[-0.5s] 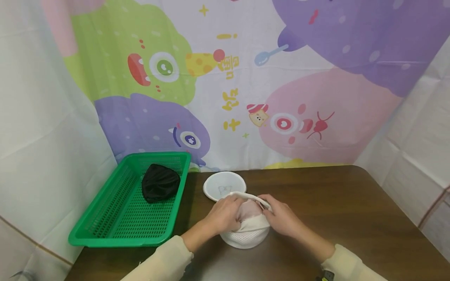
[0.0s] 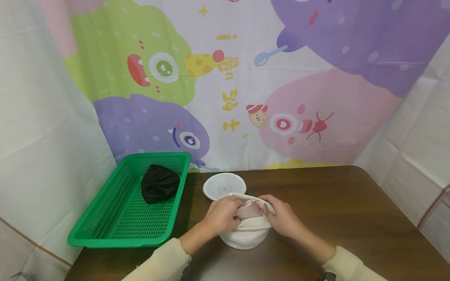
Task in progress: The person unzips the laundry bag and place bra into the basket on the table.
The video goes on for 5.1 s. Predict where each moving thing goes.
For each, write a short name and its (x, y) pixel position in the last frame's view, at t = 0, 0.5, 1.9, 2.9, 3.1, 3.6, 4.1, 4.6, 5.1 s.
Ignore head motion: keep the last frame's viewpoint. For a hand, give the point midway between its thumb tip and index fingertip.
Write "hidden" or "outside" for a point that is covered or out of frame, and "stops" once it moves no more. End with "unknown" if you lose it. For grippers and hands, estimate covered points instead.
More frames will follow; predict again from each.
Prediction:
pink satin bra: (250, 209) (249, 206) (242, 208) (233, 199) (230, 197) (221, 189) (220, 188) (216, 184) (211, 182)
white mesh laundry bag: (245, 229) (245, 229) (245, 229) (247, 226) (247, 226) (250, 222) stops
left hand: (236, 211) (232, 204) (226, 201) (219, 194) (215, 192) (207, 186) (205, 184) (203, 179) (199, 177)
right hand: (259, 203) (263, 203) (253, 215) (259, 215) (260, 214) (262, 213) (262, 213) (260, 206) (261, 196)

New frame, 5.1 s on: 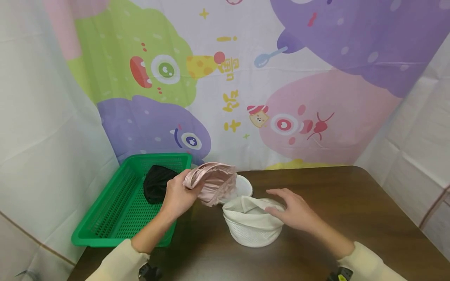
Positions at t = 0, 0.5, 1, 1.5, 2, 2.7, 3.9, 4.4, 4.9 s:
pink satin bra: (212, 183) (200, 180) (185, 177) (173, 174) (163, 170) (158, 168) (154, 166) (154, 167) (157, 171)
left hand: (200, 177) (188, 175) (175, 172) (163, 168) (153, 170) (151, 169) (151, 168) (151, 170) (152, 173)
right hand: (262, 196) (264, 202) (268, 209) stops

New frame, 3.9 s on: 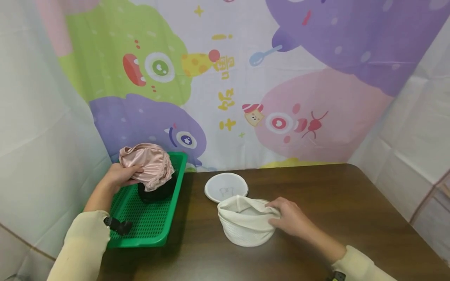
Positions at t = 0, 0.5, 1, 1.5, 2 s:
pink satin bra: (149, 165) (149, 166) (152, 171) stops

